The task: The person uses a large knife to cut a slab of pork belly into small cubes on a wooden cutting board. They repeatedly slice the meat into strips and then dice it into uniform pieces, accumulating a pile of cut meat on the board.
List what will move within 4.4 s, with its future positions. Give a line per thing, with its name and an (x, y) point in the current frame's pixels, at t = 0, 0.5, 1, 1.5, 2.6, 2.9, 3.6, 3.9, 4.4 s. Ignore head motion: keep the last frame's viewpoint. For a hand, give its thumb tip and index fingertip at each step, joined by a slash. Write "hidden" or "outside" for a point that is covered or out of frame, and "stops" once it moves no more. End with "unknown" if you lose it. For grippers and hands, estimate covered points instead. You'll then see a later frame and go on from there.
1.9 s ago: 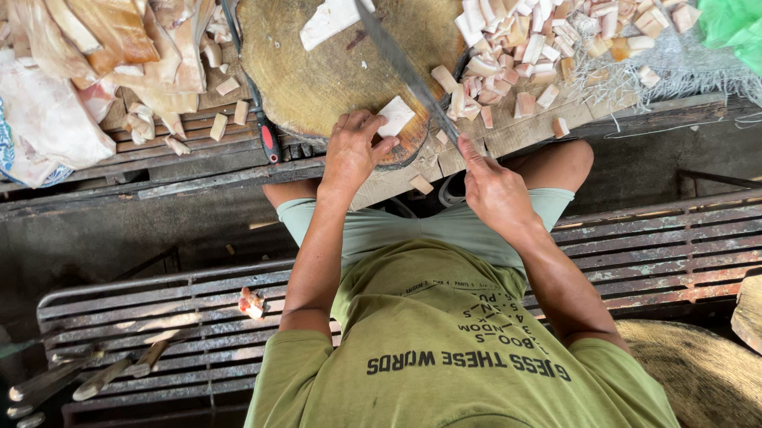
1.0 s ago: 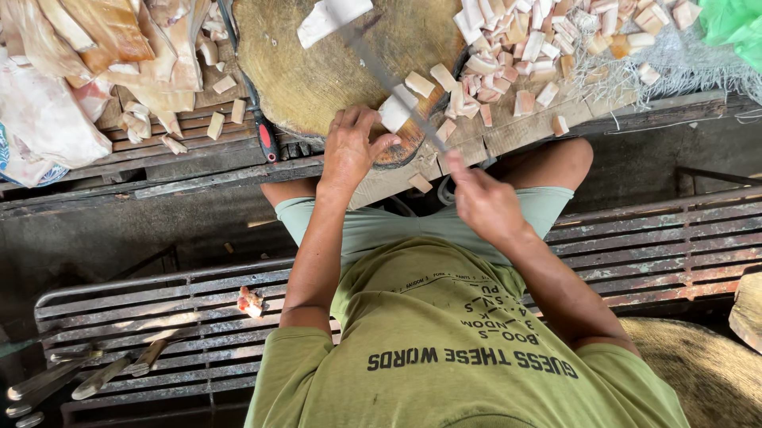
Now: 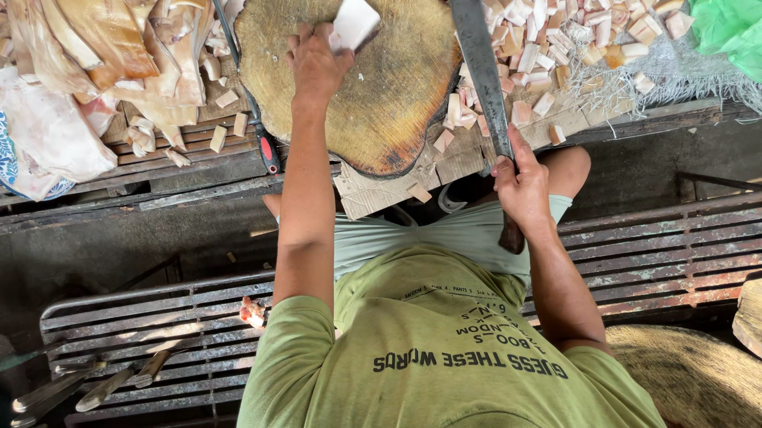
large knife with dark wooden handle: (491, 105) (500, 94) (431, 92) (418, 114) (409, 108) (401, 120) (401, 133) (401, 165) (450, 68)
long white pork strip: (350, 26) (396, 110) (393, 113) (388, 123) (380, 128) (383, 130) (380, 131) (380, 131) hidden
left hand: (349, 60)/(330, 31) (381, 142)/(375, 122) (387, 147)/(378, 124) (385, 143)/(374, 121) (383, 149)/(371, 131) (383, 148)/(370, 132) (372, 156)/(355, 140) (349, 151)/(338, 142) (269, 72)/(248, 63)
right hand: (505, 160)/(511, 123) (509, 160)/(523, 117) (474, 169)/(467, 129) (461, 181)/(449, 140) (459, 187)/(451, 147) (456, 196)/(445, 160) (458, 198)/(447, 161) (471, 215)/(459, 182) (466, 122)/(476, 89)

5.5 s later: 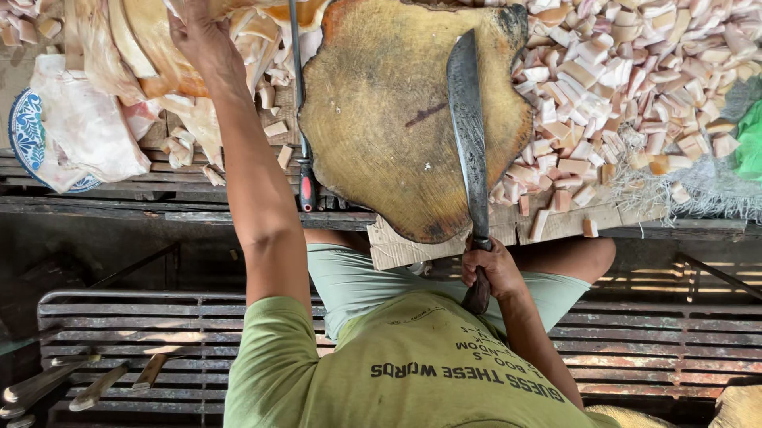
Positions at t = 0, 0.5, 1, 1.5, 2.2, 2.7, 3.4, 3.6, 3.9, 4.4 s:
large knife with dark wooden handle: (473, 166) (485, 174) (497, 176) (480, 179) (487, 175) (430, 188) (498, 172) (599, 160) (380, 206) (689, 213)
honing steel with red and black handle: (299, 95) (299, 95) (299, 95) (284, 122) (260, 164) (440, 167) (472, 184) (489, 206) (445, 173) (521, 224)
white pork slab with red stain: hidden (275, 108) (411, 165) (381, 156) stops
left hand: outside (403, 95)/(393, 55) (367, 172)/(370, 148) (279, 137)/(261, 122) (272, 237)/(281, 241) (369, 249)/(361, 244) (396, 256)/(394, 250) (409, 273)/(407, 262) (383, 256)/(380, 252) (407, 283)/(398, 273)
right hand: (468, 258)/(473, 251) (474, 263)/(477, 255) (483, 273)/(487, 262) (466, 271)/(470, 262) (451, 257)/(459, 248) (437, 284)/(442, 276) (485, 267)/(486, 263) (512, 223)/(522, 216) (449, 268)/(459, 259) (605, 230)/(608, 233)

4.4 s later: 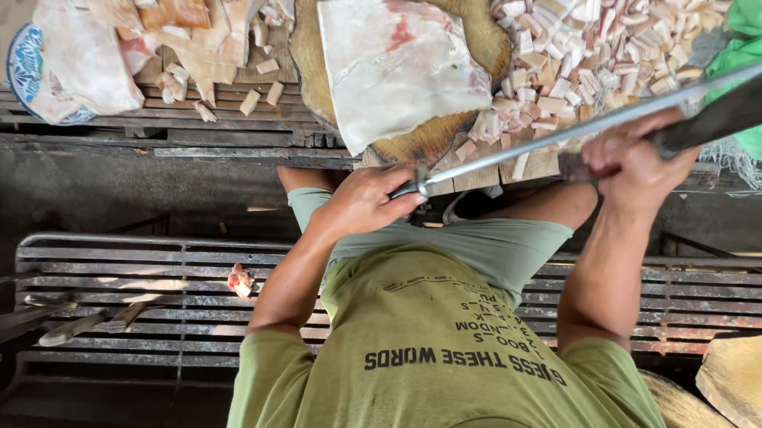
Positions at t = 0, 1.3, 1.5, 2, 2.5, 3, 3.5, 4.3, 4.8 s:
large knife with dark wooden handle: (710, 121) (657, 87) (688, 118) (423, 152) (604, 119) (480, 124) (445, 125) (470, 112) (483, 121)
honing steel with red and black handle: (536, 145) (486, 112) (548, 139) (498, 116) (529, 124) (469, 105) (458, 67) (281, 55) (281, 55)
white pork slab with red stain: (398, 69) (398, 69) (398, 69) (398, 69) (398, 69) (398, 69) (398, 69) (398, 69) (417, 54)
left hand: (420, 201)/(410, 193) (384, 192)/(378, 184) (439, 190)/(434, 173) (405, 186)/(394, 183) (448, 170)/(442, 158) (386, 179)/(388, 172) (403, 139)/(399, 134) (337, 105)/(308, 93) (391, 64)/(384, 58)
right hand: (620, 148)/(624, 152) (584, 163)/(594, 162) (603, 139)/(601, 131) (494, 189)/(508, 172) (505, 191)/(514, 184) (534, 169)/(551, 157) (448, 218)/(454, 211) (463, 180)/(464, 180) (488, 176)/(484, 170)

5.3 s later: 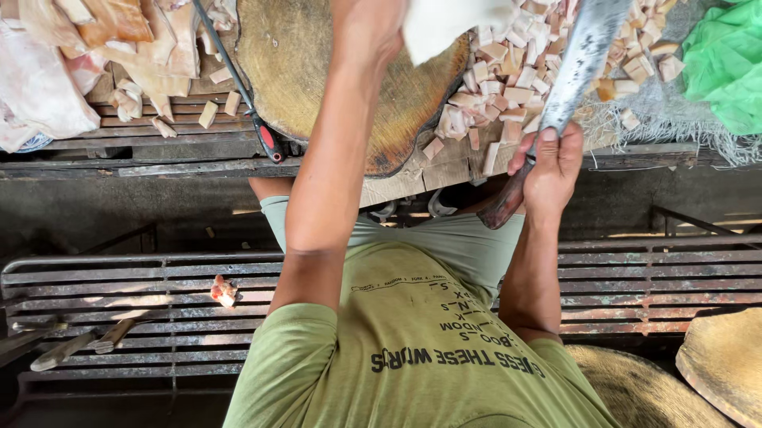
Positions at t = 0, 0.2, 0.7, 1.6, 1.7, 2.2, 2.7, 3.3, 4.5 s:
large knife with dark wooden handle: (569, 86) (544, 101) (425, 121) (618, 185) (473, 119) (422, 127) (452, 120) (411, 136) (410, 140)
white pork slab with red stain: (385, 54) (392, 45) (351, 75) (358, 89) (357, 91) (347, 116) (350, 118) (338, 134) (305, 146)
right hand: (545, 132)/(547, 124) (523, 149)/(552, 114) (448, 183)/(450, 148) (514, 201)/(546, 195) (478, 204)/(485, 190) (451, 209)/(453, 177) (464, 197)/(477, 167) (441, 213)/(441, 179) (440, 206)/(441, 170)

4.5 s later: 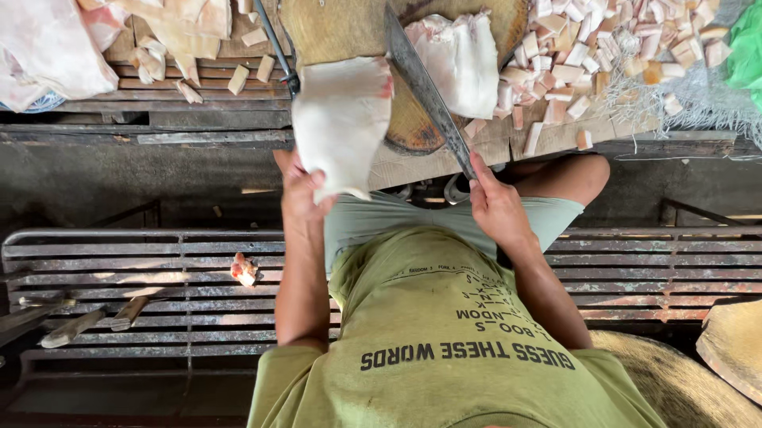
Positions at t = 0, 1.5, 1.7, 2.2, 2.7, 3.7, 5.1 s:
large knife with dark wooden handle: (443, 119) (505, 107) (447, 111) (399, 137) (505, 119) (520, 123) (519, 96)
white pork slab with red stain: (341, 125) (344, 43) (330, 95) (315, 144) (334, 26) (364, 30) outside
pinkish ragged pork piece: (455, 62) (455, 62) (455, 62) (455, 62) (455, 62) outside hidden
left hand: (327, 172)/(325, 129) outside (333, 49)/(326, 20) (317, 101)/(303, 67) (422, 63)/(424, 28) outside outside
right hand: (473, 187)/(476, 150) (506, 186)/(520, 153) (474, 182)/(477, 142) (448, 197)/(440, 162) (506, 192)/(519, 157) (519, 183)/(535, 151) (524, 153)/(535, 116)

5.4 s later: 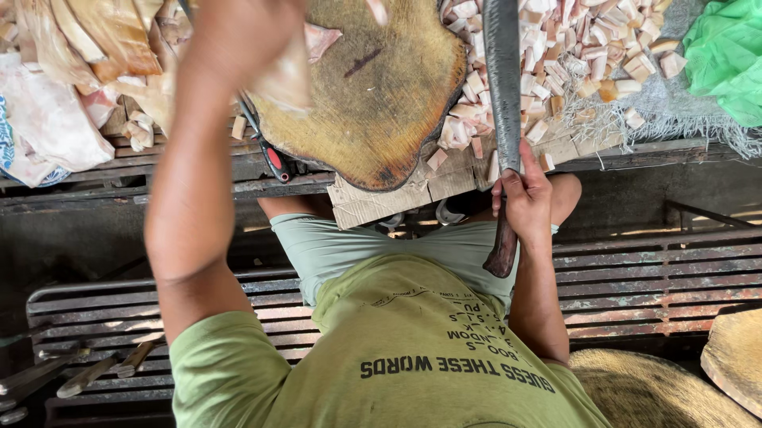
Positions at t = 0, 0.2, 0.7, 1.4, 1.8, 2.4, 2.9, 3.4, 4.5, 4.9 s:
large knife with dark wooden handle: (506, 119) (505, 122) (451, 126) (477, 135) (436, 146) (403, 135) (404, 140) (444, 126) (495, 143) (389, 134)
white pork slab with red stain: (286, 71) (394, 73) (378, 110) (362, 124) (364, 131) (356, 144) (347, 154) (367, 139) (357, 147) (356, 158)
narrow pale pork strip: hidden hidden hidden hidden hidden hidden (403, 116) (413, 94) stops
left hand: (295, 25)/(294, 25) (371, 124)/(381, 93) (347, 126)/(313, 108) (323, 140)/(303, 121) (326, 149)/(307, 125) (319, 166)/(301, 144) (317, 168)/(301, 147) (339, 135)/(328, 120) (324, 161)/(310, 150) (336, 174)/(322, 165)
right hand: (506, 173)/(520, 137) (503, 178)/(518, 141) (470, 200)/(477, 166) (497, 203)/(509, 175) (474, 221)/(468, 188) (450, 202)/(440, 166) (449, 203)/(444, 167) (463, 195)/(465, 160) (462, 214)/(470, 194) (428, 202)/(421, 163)

